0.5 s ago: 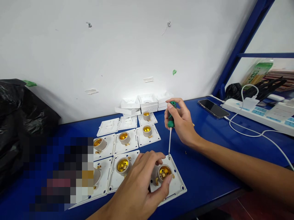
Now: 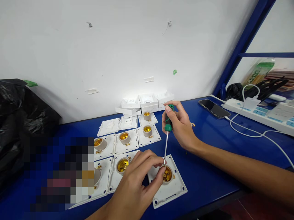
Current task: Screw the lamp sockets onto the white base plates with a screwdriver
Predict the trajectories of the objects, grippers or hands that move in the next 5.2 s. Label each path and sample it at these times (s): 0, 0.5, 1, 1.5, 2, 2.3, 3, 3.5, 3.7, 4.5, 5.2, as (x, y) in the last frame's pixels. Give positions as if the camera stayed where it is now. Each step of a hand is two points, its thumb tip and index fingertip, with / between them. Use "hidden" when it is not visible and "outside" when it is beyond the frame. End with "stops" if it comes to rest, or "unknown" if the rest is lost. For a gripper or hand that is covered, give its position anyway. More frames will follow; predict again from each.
small metal screw: (164, 163) (164, 165) (164, 164) (164, 165) (162, 164) (162, 164) (160, 164) (158, 161) (156, 161) (161, 160) (164, 168)
left hand: (160, 166)/(167, 170) (160, 166)/(165, 174) (159, 166)/(164, 175) (159, 167)/(163, 176) (159, 167)/(163, 177) (158, 166)/(162, 177) (157, 164)/(161, 177) (155, 162)/(157, 175) (153, 161)/(157, 173) (154, 174)/(163, 175) (153, 159)/(157, 159)
right hand: (164, 107)/(165, 107) (165, 107)/(166, 106) (166, 106)/(168, 105) (167, 106)/(168, 105) (167, 107)/(169, 103) (168, 107)/(171, 103) (176, 112)/(176, 99) (170, 109)/(173, 99) (169, 108)/(172, 102) (168, 109)/(171, 103) (164, 115)/(168, 107)

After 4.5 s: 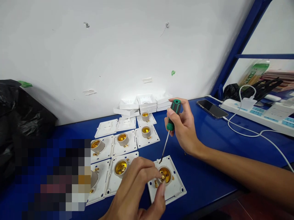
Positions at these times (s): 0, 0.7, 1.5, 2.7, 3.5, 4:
green and black screwdriver: (171, 124) (169, 130) (168, 139) (163, 147) (165, 144) (166, 144)
small metal screw: (160, 161) (163, 170) hidden hidden hidden hidden
left hand: (153, 176)/(162, 176) (152, 161)/(156, 160) (167, 187)/(162, 165) (167, 182)/(163, 163) (168, 183)/(164, 168) (169, 184)/(167, 164)
right hand: (166, 110)/(170, 103) (162, 116)/(167, 108) (155, 139)/(161, 119) (150, 158)/(150, 127) (154, 157)/(155, 127) (158, 151)/(159, 126)

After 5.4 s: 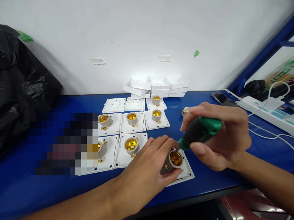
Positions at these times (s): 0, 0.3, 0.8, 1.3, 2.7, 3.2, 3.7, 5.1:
green and black screwdriver: (195, 134) (194, 130) (203, 138) (190, 127) (190, 132) (190, 131) (191, 132) (183, 131)
left hand: (178, 169)/(180, 153) (178, 169)/(181, 152) (175, 165)/(180, 153) (176, 166)/(178, 150) (175, 165)/(179, 150) stops
right hand: (182, 148)/(196, 123) (184, 141)/(198, 112) (181, 145)/(189, 118) (186, 141)/(209, 108) (188, 145)/(214, 114) (187, 143)/(210, 112) (187, 139)/(212, 112) (180, 145)/(190, 107)

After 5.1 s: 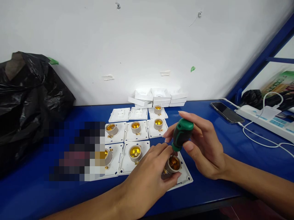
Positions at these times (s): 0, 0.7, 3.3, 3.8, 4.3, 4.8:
green and black screwdriver: (181, 138) (182, 139) (188, 138) (192, 139) (193, 139) (197, 143)
right hand: (179, 151)/(184, 118) (177, 155)/(185, 120) (180, 153)/(186, 118) (182, 154)/(188, 122) (182, 156)/(190, 122) (184, 160)/(202, 126)

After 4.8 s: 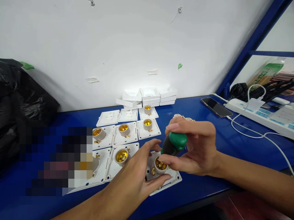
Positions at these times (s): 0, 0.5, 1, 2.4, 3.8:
green and black screwdriver: (172, 145) (166, 138) (169, 141) (174, 146) (164, 140)
left hand: (167, 172)/(161, 142) (166, 174)/(164, 151) (164, 177)/(164, 153) (167, 172)/(165, 155) (163, 175)/(163, 166)
right hand: (162, 164)/(171, 128) (162, 153)/(161, 118) (164, 160)/(168, 118) (158, 160)/(169, 124) (158, 158)/(158, 120)

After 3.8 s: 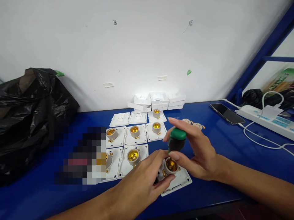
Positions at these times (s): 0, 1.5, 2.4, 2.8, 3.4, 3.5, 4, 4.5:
right hand: (169, 158)/(172, 123) (166, 158)/(174, 126) (168, 155)/(168, 127) (168, 160)/(169, 133) (173, 158)/(173, 122) (172, 159)/(172, 122) (168, 162)/(169, 132) (169, 161)/(169, 131)

